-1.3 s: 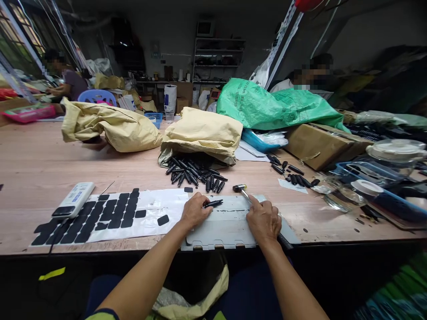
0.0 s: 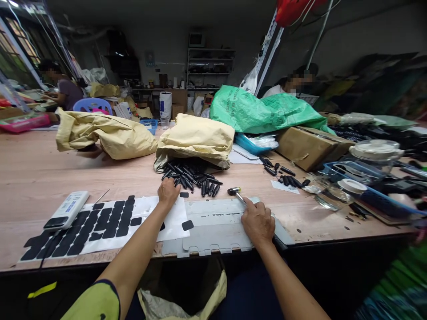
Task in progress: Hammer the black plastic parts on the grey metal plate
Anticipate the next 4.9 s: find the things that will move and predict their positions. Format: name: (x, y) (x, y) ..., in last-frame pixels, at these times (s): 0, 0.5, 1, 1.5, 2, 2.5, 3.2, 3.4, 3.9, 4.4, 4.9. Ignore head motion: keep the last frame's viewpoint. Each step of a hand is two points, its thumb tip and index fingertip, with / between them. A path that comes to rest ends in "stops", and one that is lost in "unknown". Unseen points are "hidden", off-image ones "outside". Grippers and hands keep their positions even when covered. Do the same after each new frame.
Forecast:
small mallet with black handle: (242, 201) (243, 201) (233, 206) (220, 211) (242, 198) stops
black plastic part: hidden (202, 204) (203, 206) (203, 206) (203, 207) (205, 213) hidden hidden hidden hidden hidden
left hand: (179, 184)/(176, 184) (201, 205)/(199, 204) (204, 208)/(204, 205) (203, 209)/(205, 206) (204, 210)/(202, 207) (207, 217)/(206, 215) (216, 292)/(222, 281) (221, 238)/(223, 229) (196, 188)/(197, 181) (180, 183)/(179, 186) (180, 188)/(178, 189)
right hand: (248, 207)/(245, 198) (248, 208)/(245, 199) (241, 213)/(234, 202) (227, 222)/(220, 209) (246, 205)/(244, 198) stops

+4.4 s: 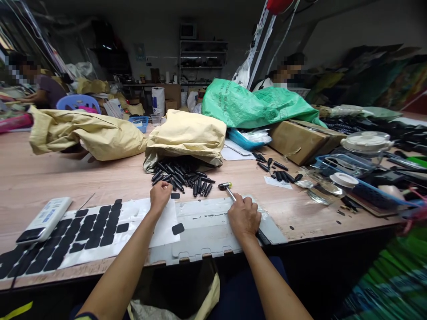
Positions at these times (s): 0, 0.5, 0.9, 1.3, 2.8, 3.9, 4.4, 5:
black plastic part: hidden (170, 186) (195, 206) (196, 206) (195, 206) hidden hidden hidden
black plastic part: hidden hidden hidden hidden hidden hidden (185, 193) (192, 207)
left hand: (170, 185)/(170, 187) (170, 189)/(168, 190) (194, 208)/(194, 205) (194, 209)/(194, 205) (195, 209)/(194, 207) (178, 192)/(184, 188) (186, 197)/(187, 195) (195, 210)/(193, 206)

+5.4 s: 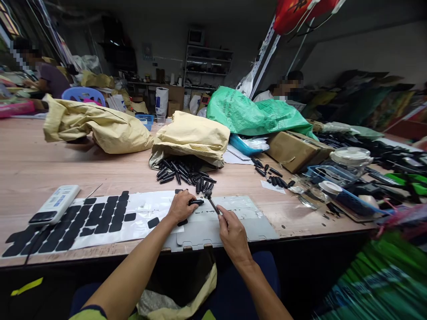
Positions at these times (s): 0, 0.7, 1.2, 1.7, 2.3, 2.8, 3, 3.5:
small mallet with black handle: (215, 207) (204, 210) (232, 197) stops
black plastic part: (196, 203) (192, 201) (195, 203) (202, 227) hidden hidden hidden hidden
black plastic part: hidden hidden hidden hidden hidden hidden (194, 187) (201, 205)
left hand: (196, 204)/(196, 202) (196, 205)/(196, 204) (196, 205)/(196, 203) (204, 231)/(204, 227) (193, 287)/(196, 278) (201, 191)/(195, 191) (195, 191)/(192, 192) (200, 209)/(198, 206)
right hand: (221, 215)/(215, 205) (212, 217)/(206, 208) (236, 202)/(234, 196) (235, 202)/(234, 196) stops

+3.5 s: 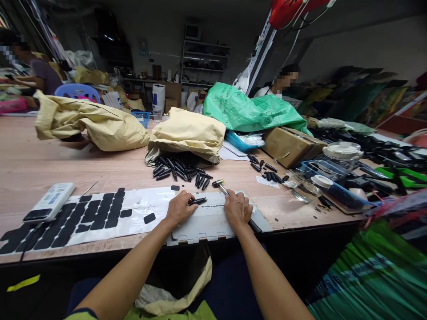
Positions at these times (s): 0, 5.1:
small mallet with black handle: (225, 192) (233, 211)

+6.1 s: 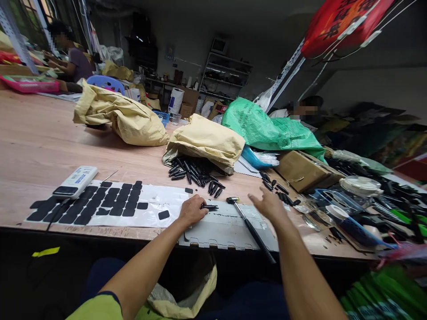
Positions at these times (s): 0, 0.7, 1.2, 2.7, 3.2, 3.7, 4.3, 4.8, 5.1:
small mallet with black handle: (247, 222) (240, 209) (239, 208) (240, 208) (240, 207) (238, 207) (239, 206) (242, 206) (241, 209)

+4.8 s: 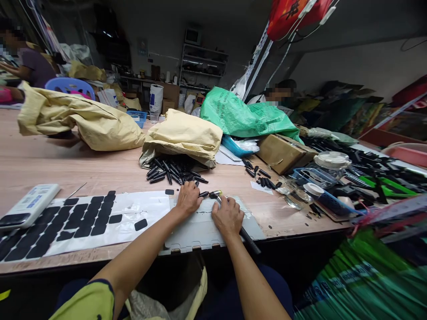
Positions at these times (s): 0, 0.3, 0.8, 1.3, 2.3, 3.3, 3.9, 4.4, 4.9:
small mallet with black handle: (222, 201) (221, 203) (213, 209) (206, 207) (218, 197) (219, 198) (218, 197) (204, 204) (193, 210)
black plastic part: hidden (190, 208) (188, 208) (189, 207) (202, 240) hidden hidden hidden hidden
left hand: (201, 197)/(198, 195) (189, 209)/(187, 207) (189, 209)/(188, 207) (189, 210)/(188, 207) (199, 248)/(199, 241) (198, 188)/(196, 186) (186, 208)/(184, 207) stops
right hand: (218, 203)/(222, 197) (221, 204)/(223, 203) (213, 212)/(212, 204) (204, 211)/(202, 201) (220, 200)/(219, 194) (220, 200)/(219, 193) (220, 200)/(218, 194) (203, 207)/(199, 198) (196, 212)/(191, 203)

